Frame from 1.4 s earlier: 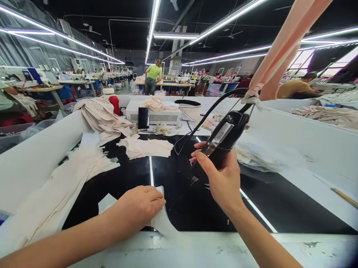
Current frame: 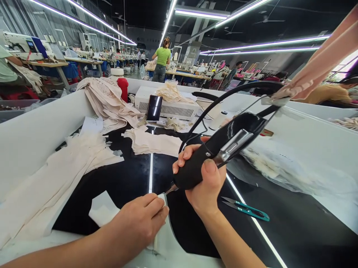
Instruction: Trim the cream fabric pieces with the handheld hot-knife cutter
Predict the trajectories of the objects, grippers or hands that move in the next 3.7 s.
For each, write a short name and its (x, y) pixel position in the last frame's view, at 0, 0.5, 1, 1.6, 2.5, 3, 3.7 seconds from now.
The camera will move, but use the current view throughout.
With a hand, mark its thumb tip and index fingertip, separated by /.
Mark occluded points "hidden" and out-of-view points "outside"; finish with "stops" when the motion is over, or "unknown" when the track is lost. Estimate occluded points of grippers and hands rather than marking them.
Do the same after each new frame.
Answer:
black handheld hot-knife cutter: (217, 152) (216, 152) (215, 153) (215, 154) (213, 156) (213, 158) (211, 156)
curved cream fabric piece: (157, 231) (157, 232) (157, 233) (156, 235) stops
left hand: (158, 209)/(167, 209) (161, 212)/(168, 210) (160, 211)/(168, 211) (157, 218)/(165, 211) stops
right hand: (204, 156)/(202, 144) (205, 156)/(203, 141) (205, 159)/(201, 145) (202, 163)/(199, 145) (200, 166)/(198, 150) (196, 165)/(197, 148) (192, 164)/(195, 147)

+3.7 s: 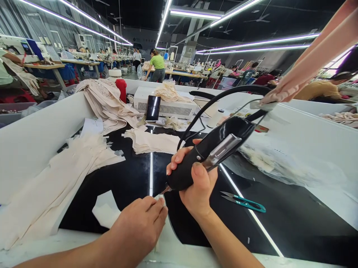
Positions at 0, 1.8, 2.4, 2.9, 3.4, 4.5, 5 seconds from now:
black handheld hot-knife cutter: (209, 153) (253, 172) (277, 188) (273, 190) (274, 188) (267, 183) (274, 190)
curved cream fabric piece: (159, 232) (152, 202) (130, 200) stops
left hand: (157, 213)/(165, 207) (149, 203)/(155, 187) (175, 225)/(180, 215) (172, 231)/(182, 220) stops
right hand: (192, 160)/(194, 144) (211, 173)/(230, 171) (236, 188)/(241, 176) (231, 193)/(240, 179) (234, 188)/(243, 171) (224, 183)/(239, 174) (230, 189)/(246, 172)

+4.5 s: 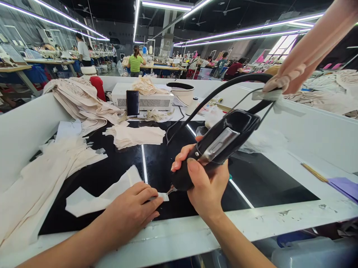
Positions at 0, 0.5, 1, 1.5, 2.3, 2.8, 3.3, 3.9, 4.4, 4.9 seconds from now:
black handheld hot-knife cutter: (213, 149) (217, 154) (223, 154) (217, 145) (210, 144) (210, 147) (206, 152) (217, 152) (218, 142) (201, 140)
curved cream fabric piece: (115, 191) (115, 191) (116, 191) (116, 191) (116, 191) (116, 190) (116, 190) (115, 191) (141, 190) (131, 208)
left hand: (157, 211)/(163, 202) (156, 211)/(163, 201) (154, 208)/(159, 205) (155, 207)/(158, 206) (155, 209)/(157, 207) (153, 208)/(156, 207) (154, 208)/(156, 207) (152, 206)/(157, 203) (137, 187)/(142, 189) (147, 184)/(153, 178)
right hand: (184, 156)/(196, 147) (188, 160)/(200, 144) (191, 160)/(203, 145) (186, 152)/(196, 138) (180, 151)/(192, 137) (184, 153)/(195, 140) (179, 161)/(189, 145) (188, 159)/(199, 144) (194, 144)/(202, 142) (179, 144)/(188, 141)

